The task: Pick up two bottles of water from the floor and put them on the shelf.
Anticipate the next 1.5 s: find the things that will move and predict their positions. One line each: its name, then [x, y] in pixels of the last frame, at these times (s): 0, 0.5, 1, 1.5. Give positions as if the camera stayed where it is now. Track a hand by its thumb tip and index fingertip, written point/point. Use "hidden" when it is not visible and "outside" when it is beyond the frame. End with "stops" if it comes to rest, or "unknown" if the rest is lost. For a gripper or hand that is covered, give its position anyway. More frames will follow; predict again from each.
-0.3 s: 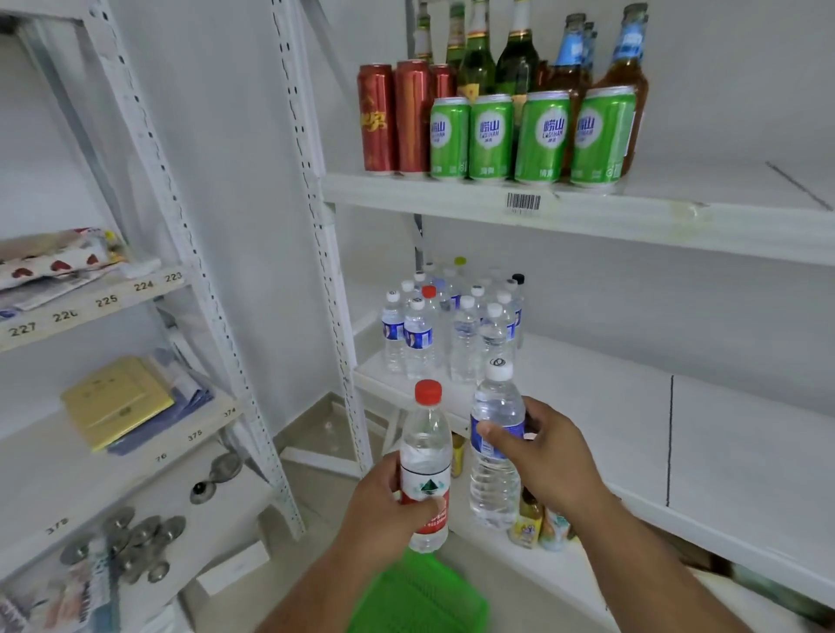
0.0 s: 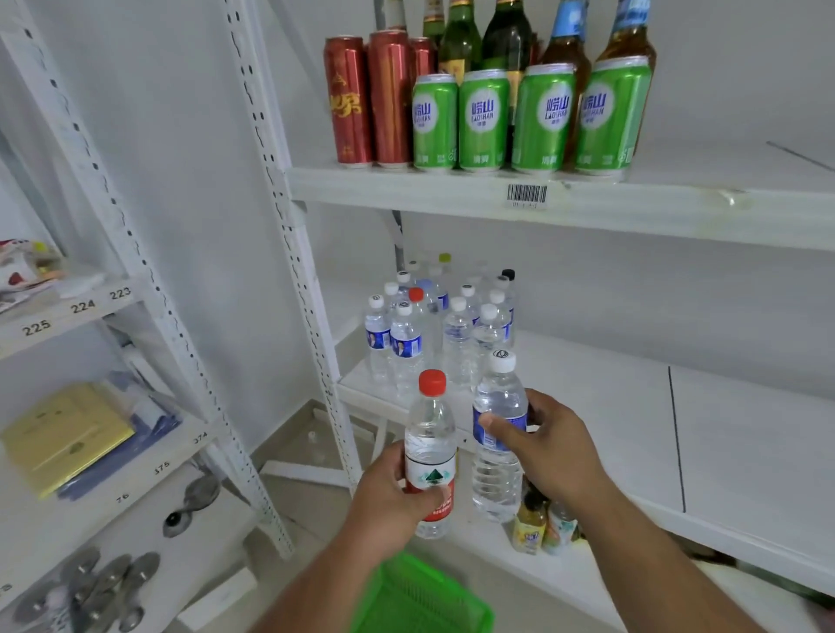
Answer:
water bottle with red cap and red-white label: [431, 454] [436, 394] [436, 374] [445, 359]
water bottle with white cap and blue label: [500, 435] [494, 383] [475, 367] [469, 353]
left hand: [445, 497]/[434, 451] [448, 426]/[438, 391] [441, 400]/[436, 372] [448, 387]/[443, 362]
right hand: [488, 416]/[493, 402] [486, 371]/[491, 358] [468, 364]/[474, 355] [459, 354]/[469, 343]

